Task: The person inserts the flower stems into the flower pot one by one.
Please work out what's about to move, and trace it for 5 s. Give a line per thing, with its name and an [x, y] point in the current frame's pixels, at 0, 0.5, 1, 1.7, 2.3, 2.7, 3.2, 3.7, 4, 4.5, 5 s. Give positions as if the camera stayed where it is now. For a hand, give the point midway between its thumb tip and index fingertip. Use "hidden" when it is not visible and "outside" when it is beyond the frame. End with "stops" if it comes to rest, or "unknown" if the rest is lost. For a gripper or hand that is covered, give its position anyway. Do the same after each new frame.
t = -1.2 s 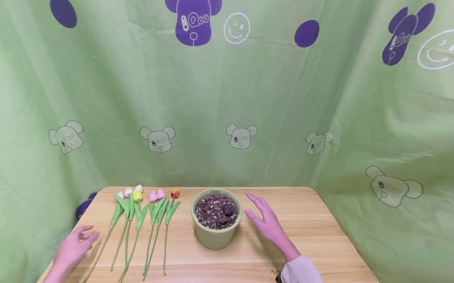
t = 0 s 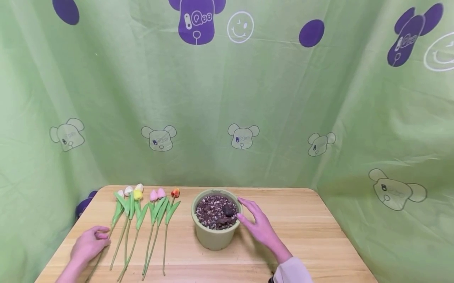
white tulip with green stem: [111, 230] [112, 230] [110, 229] [106, 228] [108, 223] [119, 218] [140, 210] [159, 201] [168, 197] [183, 186] [194, 177]
left hand: [123, 233] [123, 233] [121, 233] [117, 231] [121, 228] [132, 224] [153, 216] [172, 210] [181, 206] [196, 194] [207, 186]

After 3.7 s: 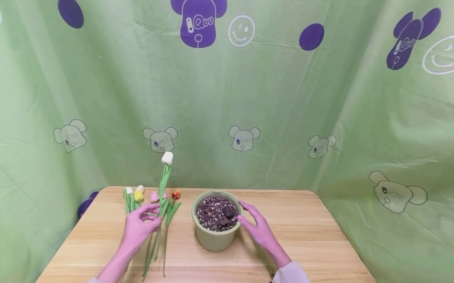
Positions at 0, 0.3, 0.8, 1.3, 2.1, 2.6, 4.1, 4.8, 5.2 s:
white tulip with green stem: [160, 202] [169, 197] [184, 187] [195, 178] [202, 172] [204, 172] [210, 173] stops
left hand: [172, 211] [182, 207] [196, 195] [208, 187] [217, 179] [219, 178] [226, 181] [228, 183] [228, 183]

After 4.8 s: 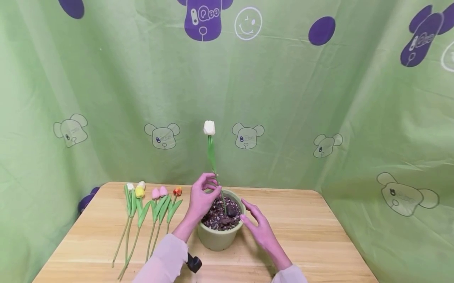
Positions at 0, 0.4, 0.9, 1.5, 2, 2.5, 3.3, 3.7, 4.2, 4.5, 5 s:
white tulip with green stem: [216, 173] [216, 173] [215, 172] [215, 165] [214, 164] [216, 164] [222, 169] [220, 170] [228, 173] stops
left hand: [231, 181] [231, 182] [230, 181] [232, 172] [232, 173] [233, 174] [235, 179] [234, 182] [239, 185] [240, 188] [240, 190]

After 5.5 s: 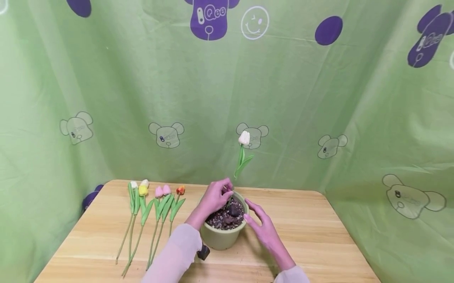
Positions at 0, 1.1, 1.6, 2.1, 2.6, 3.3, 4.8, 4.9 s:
left hand: [244, 191] [244, 189] [244, 186] [241, 182] [222, 178] [170, 192] [143, 221] [144, 221]

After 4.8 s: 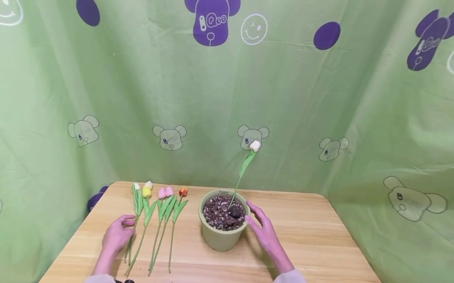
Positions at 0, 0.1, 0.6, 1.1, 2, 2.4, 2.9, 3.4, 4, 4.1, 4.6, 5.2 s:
white tulip with green stem: [135, 219] [136, 219] [135, 218] [129, 220] [129, 217] [132, 209] [140, 200] [156, 189] [178, 176] [181, 173] [202, 166] [210, 162]
left hand: [147, 222] [147, 221] [147, 223] [144, 222] [139, 222] [141, 218] [149, 212] [165, 203] [186, 192] [189, 190] [209, 181] [220, 174]

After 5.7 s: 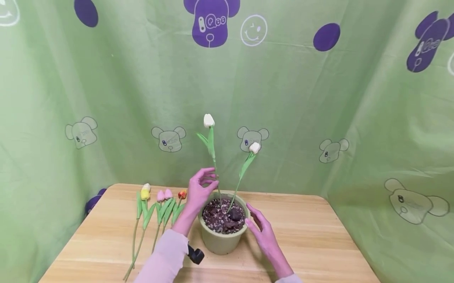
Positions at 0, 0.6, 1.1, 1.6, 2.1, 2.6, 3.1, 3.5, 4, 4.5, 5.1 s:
white tulip with green stem: [215, 165] [221, 167] [219, 166] [220, 166] [219, 165] [219, 165] [220, 166] [223, 166] [226, 167] [226, 168] [221, 167]
left hand: [228, 175] [232, 177] [232, 176] [233, 176] [232, 176] [231, 177] [231, 176] [234, 176] [237, 178] [237, 180] [232, 178]

